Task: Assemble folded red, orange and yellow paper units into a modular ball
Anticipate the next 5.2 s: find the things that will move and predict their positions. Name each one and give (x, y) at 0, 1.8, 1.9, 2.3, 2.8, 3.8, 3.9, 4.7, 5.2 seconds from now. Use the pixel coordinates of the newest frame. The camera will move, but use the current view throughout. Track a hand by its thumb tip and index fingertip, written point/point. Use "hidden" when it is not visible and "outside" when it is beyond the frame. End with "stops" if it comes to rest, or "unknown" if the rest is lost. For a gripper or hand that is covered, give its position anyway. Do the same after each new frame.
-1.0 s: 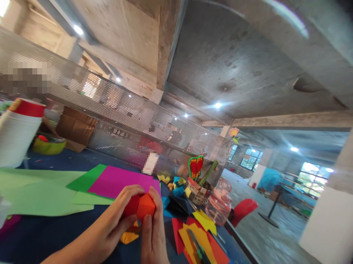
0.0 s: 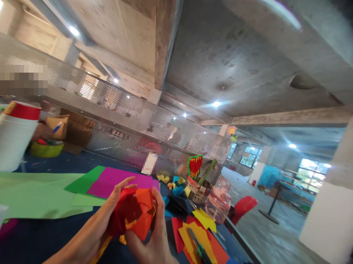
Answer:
red and orange modular paper ball: (132, 213) (133, 211) (133, 211) (135, 212) (138, 212) (116, 180) (115, 180) (121, 193) (122, 196)
yellow folded paper unit: (103, 249) (103, 249) (103, 249) (103, 249) (103, 249) (103, 249) (103, 249) (153, 203) (147, 204)
left hand: (121, 186)/(131, 180) (131, 191)/(135, 182) (132, 192)/(135, 182) (132, 193)/(133, 185) (124, 186)/(132, 187) (123, 188)/(116, 161) (123, 190)/(117, 162) (127, 206)/(123, 174) (126, 208)/(130, 176)
right hand: (128, 235)/(152, 193) (127, 236)/(157, 194) (129, 235)/(156, 195) (138, 225)/(154, 197) (157, 196)/(143, 197) (120, 229)/(117, 221) (109, 238)/(108, 221) (152, 208)/(150, 194) (148, 204)/(149, 195)

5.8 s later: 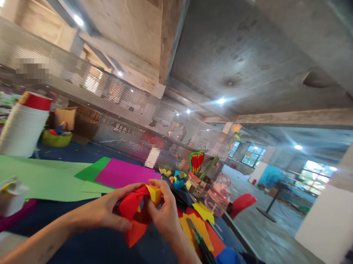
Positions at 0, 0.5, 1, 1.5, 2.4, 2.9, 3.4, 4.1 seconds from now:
red and orange modular paper ball: (136, 211) (139, 208) (135, 208) (136, 211) (134, 207) (133, 209) (132, 205) (137, 204)
yellow folded paper unit: (154, 194) (158, 194) (154, 198) (150, 202) (145, 197) (143, 201) (144, 190) (141, 194)
left hand: (130, 227)/(147, 187) (142, 200)/(141, 190) (132, 206)/(142, 191) (130, 211)/(143, 194) (129, 205)/(141, 188) (129, 209)/(143, 190) (134, 193)/(138, 181) (141, 200)/(147, 184)
right hand: (147, 197)/(148, 183) (155, 197)/(153, 186) (156, 210)/(152, 190) (154, 217)/(147, 196) (142, 208)/(148, 184) (142, 212)/(145, 188) (141, 209)/(150, 179) (136, 213)/(146, 184)

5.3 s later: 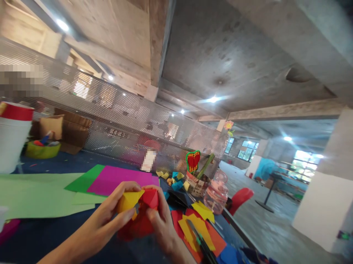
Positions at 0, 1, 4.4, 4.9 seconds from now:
yellow folded paper unit: (130, 202) (128, 202) (131, 206) (125, 195)
left hand: (131, 206)/(137, 189) (130, 204)/(137, 191) (134, 198)/(142, 192) (130, 185)/(133, 182)

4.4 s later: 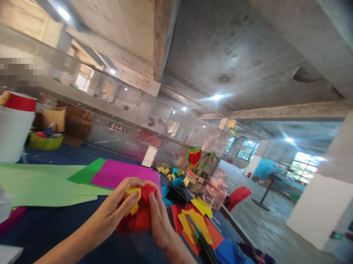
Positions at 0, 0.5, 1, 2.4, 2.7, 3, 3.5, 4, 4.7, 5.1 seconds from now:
red and orange modular paper ball: (138, 209) (138, 201) (135, 191) (136, 197) (131, 192) (132, 195) (132, 198) (130, 197) (136, 198) (136, 199)
yellow folded paper unit: (133, 199) (128, 188) (121, 187) (124, 202) (118, 198) (118, 202) (120, 205) (117, 202) (125, 194) (124, 198)
left hand: (137, 192)/(144, 186) (133, 178)/(135, 176) (125, 177)/(131, 175) (132, 185)/(138, 185) (126, 181)/(131, 178) (128, 181)/(132, 180) (131, 183)/(133, 182) (128, 181)/(131, 182) (131, 180)/(130, 169) (134, 183)/(134, 177)

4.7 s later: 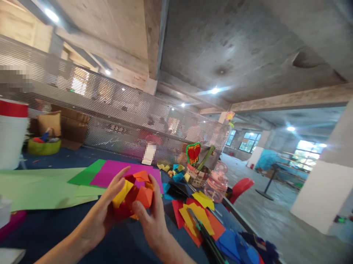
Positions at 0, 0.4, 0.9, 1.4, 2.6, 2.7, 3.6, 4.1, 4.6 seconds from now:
red and orange modular paper ball: (133, 195) (133, 197) (129, 192) (117, 184) (129, 192) (129, 191) (133, 197) stops
yellow folded paper unit: (122, 192) (122, 196) (118, 190) (108, 182) (123, 187) (123, 187) (126, 192) stops
orange-yellow folded paper unit: (135, 217) (135, 217) (135, 217) (135, 208) (148, 184) (149, 186) (143, 190) stops
left hand: (127, 178)/(127, 167) (131, 180)/(132, 175) (126, 174)/(129, 170) (114, 168)/(115, 162) (134, 186)/(130, 170) (133, 185)/(130, 170) (131, 187)/(134, 172) (131, 184)/(136, 175) (132, 183)/(133, 174)
right hand: (135, 203)/(149, 176) (143, 200)/(150, 180) (156, 187)/(152, 173) (135, 205)/(141, 207) (151, 185)/(151, 176) (153, 183)/(152, 175) (150, 196)/(151, 176) (148, 199)/(154, 176) (139, 203)/(150, 175)

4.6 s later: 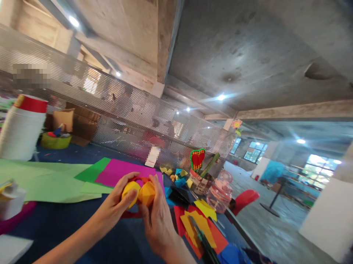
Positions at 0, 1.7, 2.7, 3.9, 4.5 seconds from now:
red and orange modular paper ball: (138, 197) (139, 199) (141, 200) (141, 192) (142, 206)
yellow folded paper unit: (131, 194) (126, 210) (124, 203) (119, 196) hidden
orange-yellow folded paper unit: (147, 194) (143, 190) (137, 192) (138, 185) (136, 194)
left hand: (137, 184)/(138, 175) (137, 186)/(134, 169) (139, 192)/(143, 181) (133, 185)/(131, 171) (140, 194)/(145, 180)
right hand: (142, 206)/(155, 178) (142, 203)/(151, 183) (144, 200)/(153, 186) (145, 205)/(157, 188) (157, 199)/(158, 180)

